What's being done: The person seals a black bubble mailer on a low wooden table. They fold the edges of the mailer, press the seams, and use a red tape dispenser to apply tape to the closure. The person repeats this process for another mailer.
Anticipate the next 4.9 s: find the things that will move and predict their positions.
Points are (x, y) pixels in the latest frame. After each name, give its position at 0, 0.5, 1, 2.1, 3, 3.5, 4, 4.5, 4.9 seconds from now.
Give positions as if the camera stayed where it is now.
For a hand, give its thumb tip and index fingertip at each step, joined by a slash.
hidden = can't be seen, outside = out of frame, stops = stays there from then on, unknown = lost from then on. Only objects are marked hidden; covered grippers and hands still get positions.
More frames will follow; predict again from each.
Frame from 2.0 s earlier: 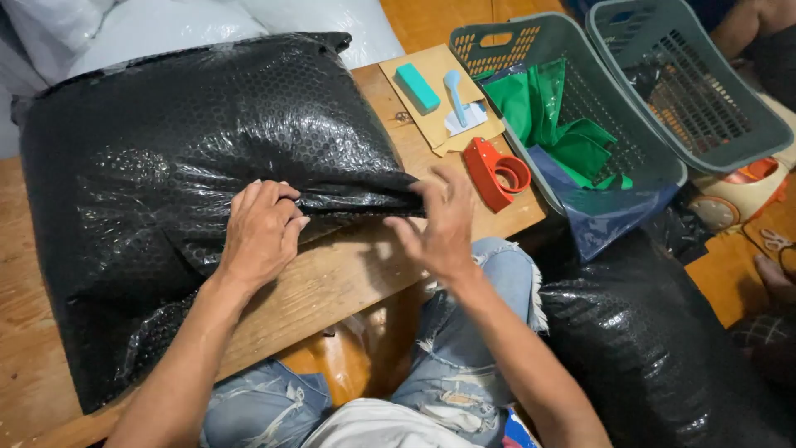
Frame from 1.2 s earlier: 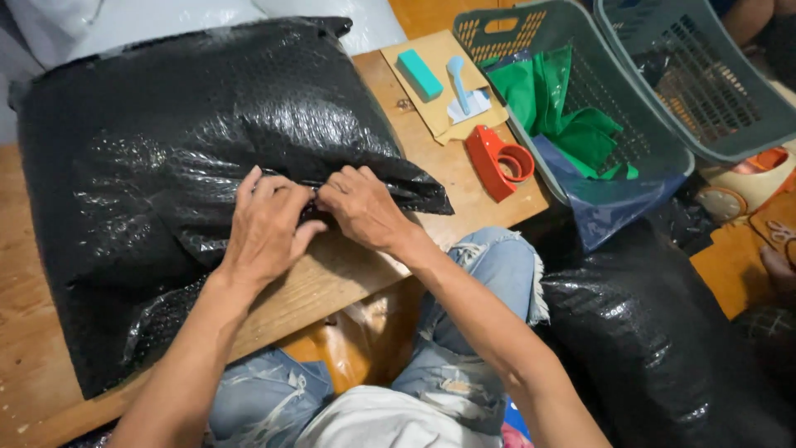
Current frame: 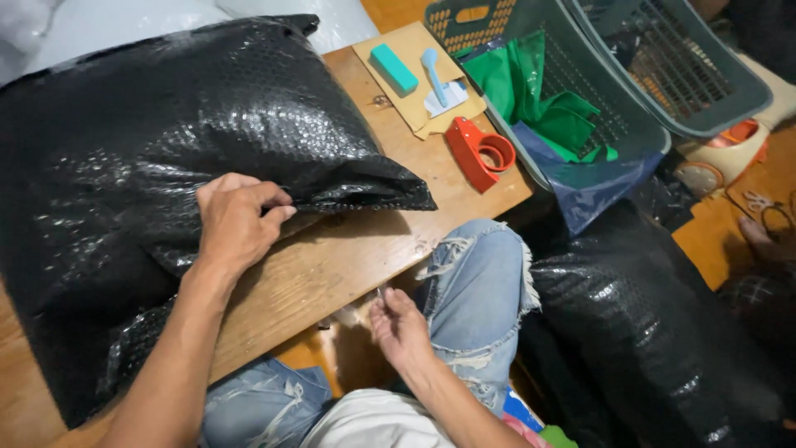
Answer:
black bubble mailer package: (174, 187) (187, 202) (170, 201) (170, 200) (175, 196) (183, 189) (189, 184) (194, 182) (196, 180)
clear tape strip: (379, 295) (299, 255) (279, 200) (264, 203) (293, 208) hidden hidden hidden hidden
left hand: (286, 214)/(285, 208) (287, 217)/(293, 213) (282, 207)/(282, 210) (271, 207)/(268, 215) (283, 217)/(279, 192) (284, 223)/(285, 199) (287, 217)/(279, 197) (296, 214)/(298, 203) (299, 214)/(296, 207)
right hand: (388, 290)/(397, 289) (311, 281)/(285, 250) (302, 223)/(268, 182) (289, 203)/(241, 169) (302, 214)/(293, 149) (303, 202)/(301, 168) (298, 210)/(309, 169) (306, 203)/(312, 178) (306, 205)/(311, 190)

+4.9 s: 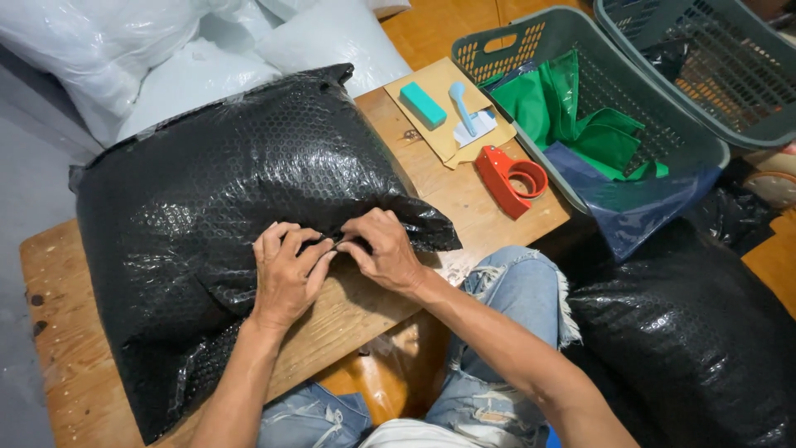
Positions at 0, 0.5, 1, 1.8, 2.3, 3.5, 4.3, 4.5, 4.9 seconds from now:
black bubble mailer package: (243, 227) (242, 228) (248, 228) (251, 229) (248, 230) (246, 223) (257, 213) stops
left hand: (332, 251)/(330, 245) (330, 246)/(312, 234) (328, 235)/(313, 228) (322, 230)/(296, 226) (330, 245)/(298, 225) (368, 253)/(369, 235) (415, 239)/(414, 244) (416, 246)/(413, 246) (418, 256)/(418, 250)
right hand: (337, 243)/(341, 229) (339, 232)/(347, 220) (342, 227)/(358, 208) (339, 227)/(355, 207) (338, 243)/(351, 208) (428, 234)/(446, 194) (445, 232)/(452, 221) (439, 237)/(452, 220) (421, 231)/(437, 215)

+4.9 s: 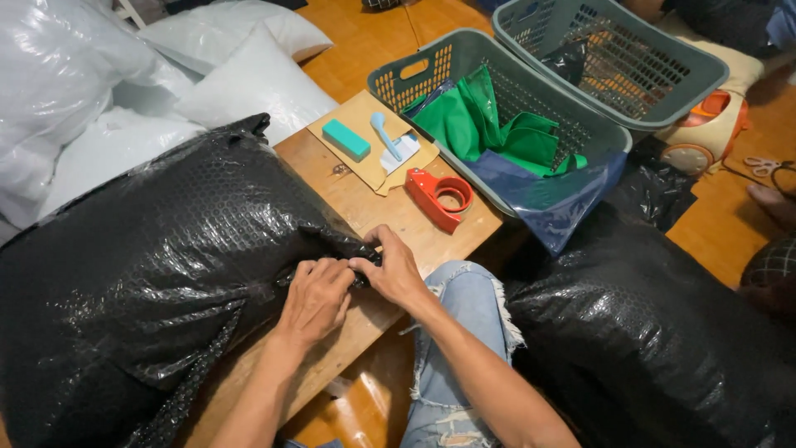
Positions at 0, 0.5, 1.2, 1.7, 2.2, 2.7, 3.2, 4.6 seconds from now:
black bubble mailer package: (164, 280) (160, 281) (155, 285) (155, 279) (154, 282) (154, 286) (144, 310) (141, 305)
left hand: (351, 290)/(349, 284) (351, 290)/(347, 288) (343, 280)/(349, 279) (344, 253)/(343, 268) (351, 256)/(348, 259) (354, 267)/(348, 259) (294, 399)/(276, 380) (170, 382)/(147, 382)
right hand: (351, 263)/(367, 243) (358, 257)/(367, 245) (362, 268)/(372, 260) (365, 277)/(364, 267) (370, 272)/(377, 262) (371, 268)/(378, 255) (354, 290)/(367, 250) (166, 400)/(177, 392)

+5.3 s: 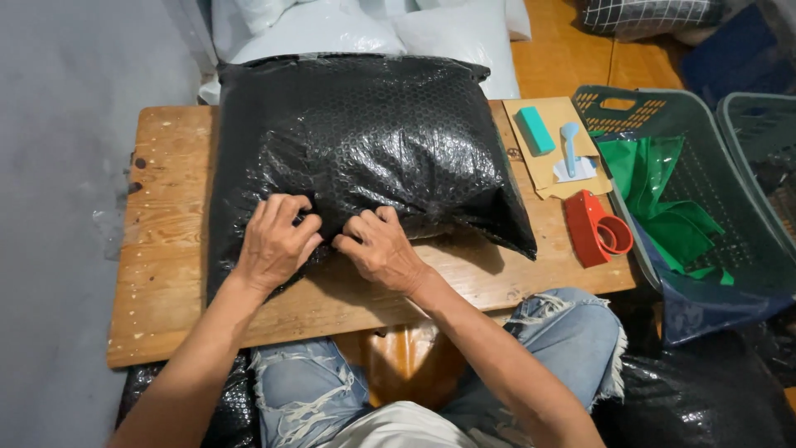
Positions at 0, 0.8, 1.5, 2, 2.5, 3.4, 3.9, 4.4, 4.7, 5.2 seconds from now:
black bubble mailer package: (361, 162) (361, 162) (363, 160) (367, 164) (365, 166) (405, 165) (422, 164) (423, 171) stops
left hand: (320, 230)/(310, 224) (324, 245)/(324, 228) (324, 237)/(320, 236) (332, 238)/(328, 235) (327, 242)/(325, 238) (366, 238)/(366, 237) (380, 236)/(379, 231) (367, 233)/(367, 217) (302, 277)/(279, 261) (294, 281)/(269, 274)
right hand: (338, 245)/(338, 243) (331, 233)/(339, 238) (339, 257)/(336, 266) unknown

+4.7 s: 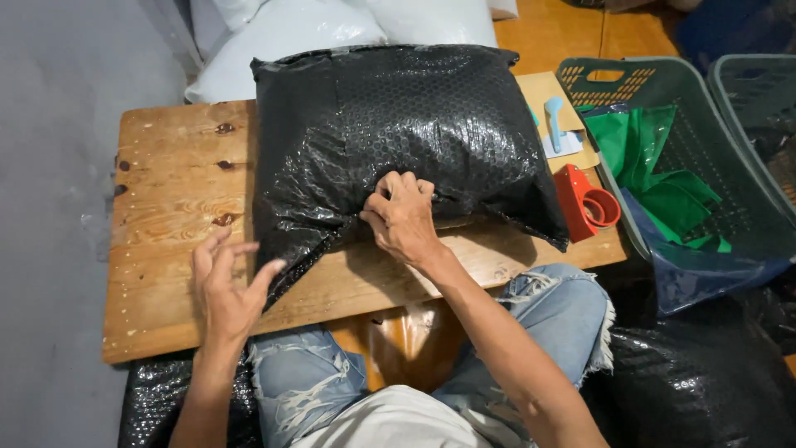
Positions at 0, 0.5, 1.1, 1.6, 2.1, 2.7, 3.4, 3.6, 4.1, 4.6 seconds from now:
left hand: (280, 264)/(254, 249) (275, 269)/(248, 263) (274, 266)/(239, 254) (270, 268)/(248, 265) (267, 264)/(227, 266) (308, 285)/(277, 249) (266, 269)/(263, 263) (269, 272)/(261, 258) (251, 264)/(227, 246) (347, 229)/(342, 210)

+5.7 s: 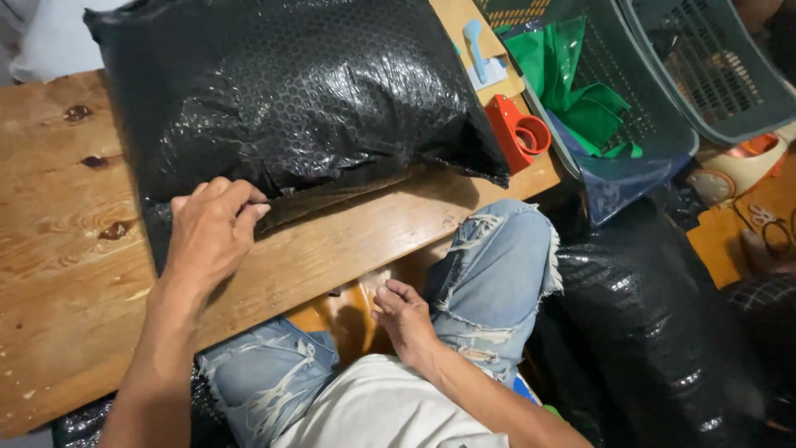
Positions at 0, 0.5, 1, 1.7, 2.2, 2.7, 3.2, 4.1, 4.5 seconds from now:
black bubble mailer package: (296, 102) (291, 104) (292, 108) (267, 107) (266, 108) (284, 108) (301, 112) (312, 112) (316, 110)
clear tape strip: (377, 281) (371, 286) (320, 222) (228, 212) (214, 217) (269, 214) (279, 219) hidden hidden
left hand: (262, 214)/(262, 206) (254, 215)/(252, 211) (254, 215)/(257, 207) (239, 213)/(250, 216) (233, 218)/(237, 206) (255, 220)/(248, 205) (279, 235)/(267, 213) (273, 206)/(247, 196) (270, 195)/(248, 194)
right hand: (377, 289)/(386, 284) (381, 293)/(386, 291) (323, 246)/(313, 198) (246, 204)/(194, 178) (239, 207)/(177, 183) (274, 222)/(280, 162) (286, 213)/(277, 164) (281, 194)/(293, 156) (283, 181)/(293, 119)

